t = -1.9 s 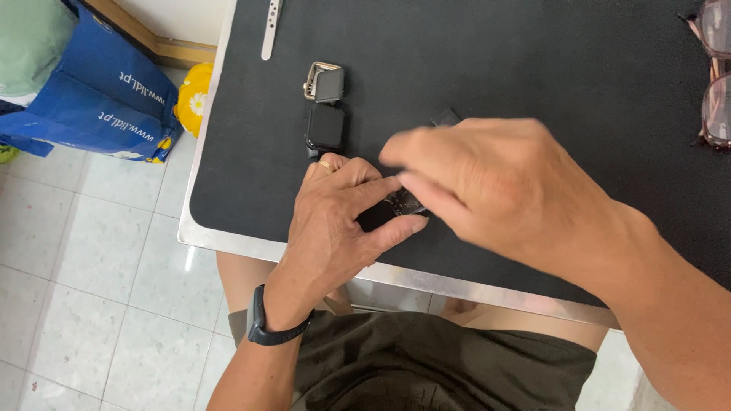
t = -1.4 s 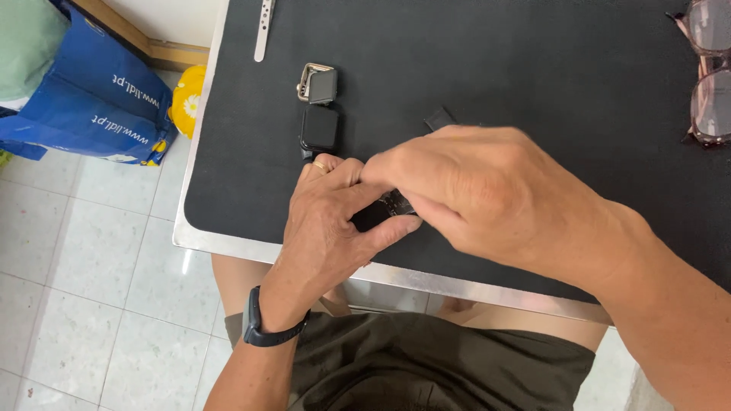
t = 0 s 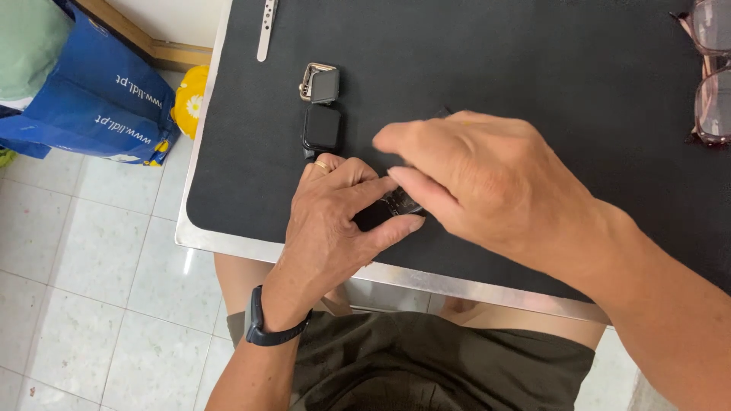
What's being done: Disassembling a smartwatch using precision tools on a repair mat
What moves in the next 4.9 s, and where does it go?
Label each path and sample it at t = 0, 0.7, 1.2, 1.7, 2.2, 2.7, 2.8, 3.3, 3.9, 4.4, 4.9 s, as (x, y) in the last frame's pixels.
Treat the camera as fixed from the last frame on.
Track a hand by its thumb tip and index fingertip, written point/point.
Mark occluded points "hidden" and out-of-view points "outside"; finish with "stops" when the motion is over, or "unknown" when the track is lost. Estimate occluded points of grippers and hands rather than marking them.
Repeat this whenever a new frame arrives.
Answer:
left hand: (420, 219)/(406, 184) (419, 221)/(402, 183) (419, 221)/(404, 182) (420, 220)/(406, 182) (421, 221)/(407, 186) (420, 218)/(407, 183) (421, 220)/(406, 182) (422, 220)/(407, 191) (421, 220)/(400, 198) (419, 223)/(403, 184) (416, 218)/(403, 182)
right hand: (405, 157)/(394, 148) (411, 161)/(388, 163) (410, 160)/(395, 157) (410, 158)/(399, 173) (408, 155)/(398, 164) (408, 157)/(407, 159) (411, 162)/(393, 169) (403, 161)/(401, 164) (398, 160)/(408, 161) (422, 142)/(436, 138) (436, 149)/(444, 146)

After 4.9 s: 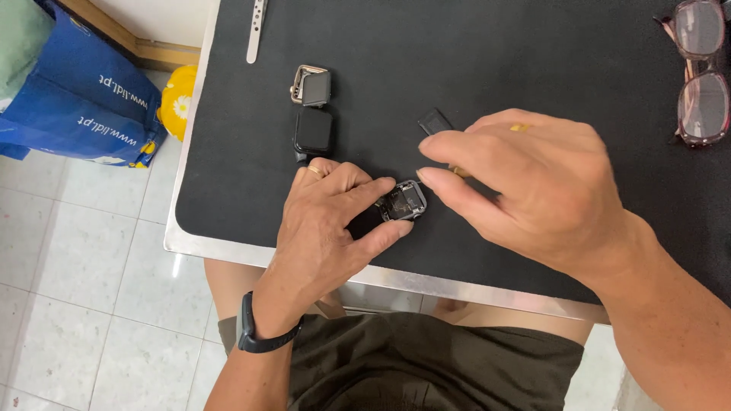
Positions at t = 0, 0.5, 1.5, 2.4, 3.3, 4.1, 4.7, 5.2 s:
gold precision screwdriver: (460, 170) hidden hidden hidden (437, 173) (435, 164) (423, 169) (432, 164)
left hand: (409, 222)/(396, 185) (410, 224)/(398, 188) (411, 218)/(396, 184) (412, 216)/(395, 181) (395, 202)/(393, 183) stops
right hand: (429, 153)/(438, 151) (425, 155)/(429, 158) (418, 163)/(420, 159) (407, 178)/(423, 176) (409, 166)/(425, 161) (427, 155)/(408, 152) (427, 165)/(401, 158) (424, 162)/(404, 155)

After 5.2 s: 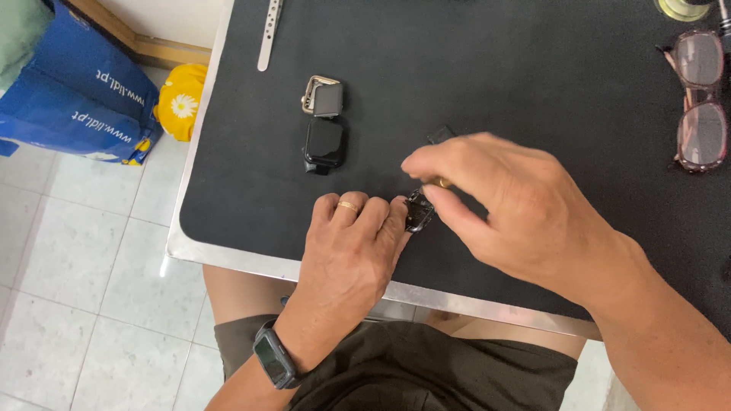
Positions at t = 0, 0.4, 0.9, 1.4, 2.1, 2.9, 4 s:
right hand: (435, 179)/(417, 172) (427, 165)/(434, 163) (422, 167)/(430, 159) (423, 165)/(430, 163) (438, 175)/(410, 168) (437, 172)/(414, 175) (428, 170)/(426, 159)

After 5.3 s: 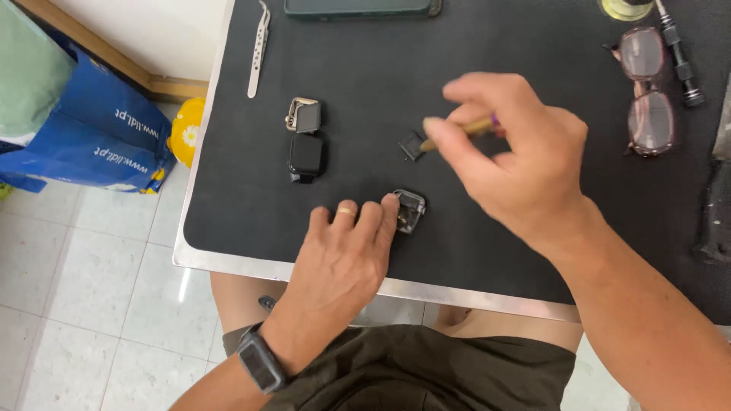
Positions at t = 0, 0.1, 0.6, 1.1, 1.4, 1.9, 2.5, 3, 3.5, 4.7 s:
gold precision screwdriver: (464, 130) (470, 122) (464, 118) (466, 116) (465, 116) (467, 115) (464, 118) (463, 120) (478, 128) (471, 205)
left hand: (369, 227)/(391, 192) (374, 238)/(386, 200) (402, 217)/(389, 213) (421, 227)/(396, 201) (431, 236)/(393, 200) (429, 231)/(393, 200) (418, 234)/(401, 209) (409, 231)/(408, 192) (405, 228)/(404, 191) (404, 233)/(410, 190)
right hand: (437, 108)/(455, 95) (443, 111)/(447, 83) (451, 129)/(438, 81) (449, 127)/(440, 73) (449, 126)/(439, 74) (451, 126)/(439, 73) (449, 126)/(436, 75) (448, 127)/(435, 78) (458, 123)/(450, 79) (451, 179)/(442, 175)

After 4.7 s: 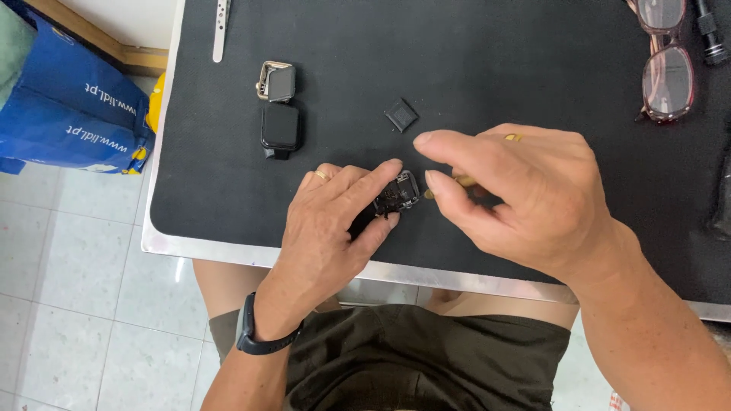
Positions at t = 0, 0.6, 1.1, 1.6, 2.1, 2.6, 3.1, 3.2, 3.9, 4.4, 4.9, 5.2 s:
opened black smartwatch: (394, 194) (392, 195) (384, 200) (386, 193) (393, 195) (389, 196) (391, 194) (390, 193) (387, 195) (372, 203) (380, 197) (386, 196)
gold precision screwdriver: (465, 182) (465, 187) hidden hidden hidden (391, 216) (390, 214) (388, 217) hidden hidden (401, 231) (418, 234)
left hand: (392, 213)/(397, 166) (375, 216)/(389, 164) (368, 203)/(386, 166) (374, 197)/(382, 168) (376, 185)/(382, 169) (375, 184)/(382, 173) (375, 183)/(381, 170) (375, 182)/(380, 170) (368, 182)/(383, 176) (363, 185)/(373, 188) (368, 218)/(379, 172) (377, 217)/(379, 170)
right hand: (442, 152)/(431, 147) (447, 153)/(431, 155) (415, 179)/(406, 186) (396, 195)/(397, 191) (389, 218)/(403, 224) (402, 196)/(405, 209) (399, 202)/(405, 212) (386, 226)/(396, 220) (404, 203)/(380, 225) (378, 212)/(388, 227) (393, 219)/(389, 211) (396, 217)/(406, 212)

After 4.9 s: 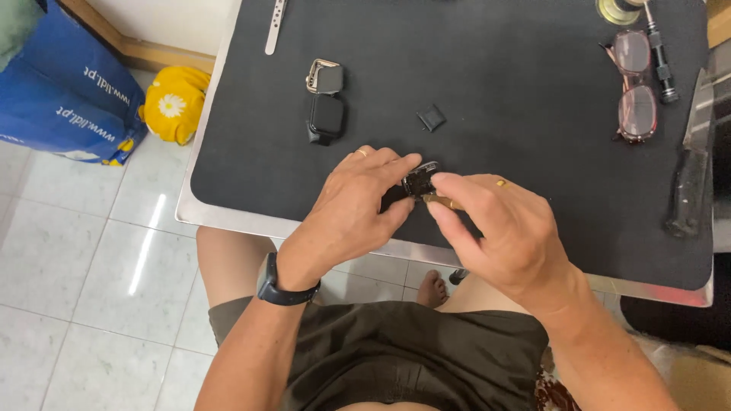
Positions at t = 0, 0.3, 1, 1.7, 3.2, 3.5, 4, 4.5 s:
opened black smartwatch: (418, 182) (423, 181) (401, 162) (400, 179) (396, 174) (399, 176) (387, 177) (391, 171)
gold precision screwdriver: (449, 202) (462, 206) (419, 231) (413, 223) (413, 230) (414, 230) (412, 230) (489, 197)
left hand: (406, 199)/(418, 160) (413, 199)/(419, 158) (383, 165)/(384, 141) (394, 202)/(406, 138) (380, 184)/(392, 150) (384, 188)/(394, 152) (388, 191)/(388, 148) (385, 181)/(390, 144)
right hand: (438, 195)/(444, 182) (441, 193)/(457, 184) (416, 190)/(411, 170) (421, 180)/(416, 171) (416, 193)/(422, 167) (418, 189)/(417, 170) (418, 182)/(405, 179) (516, 157)/(500, 148)

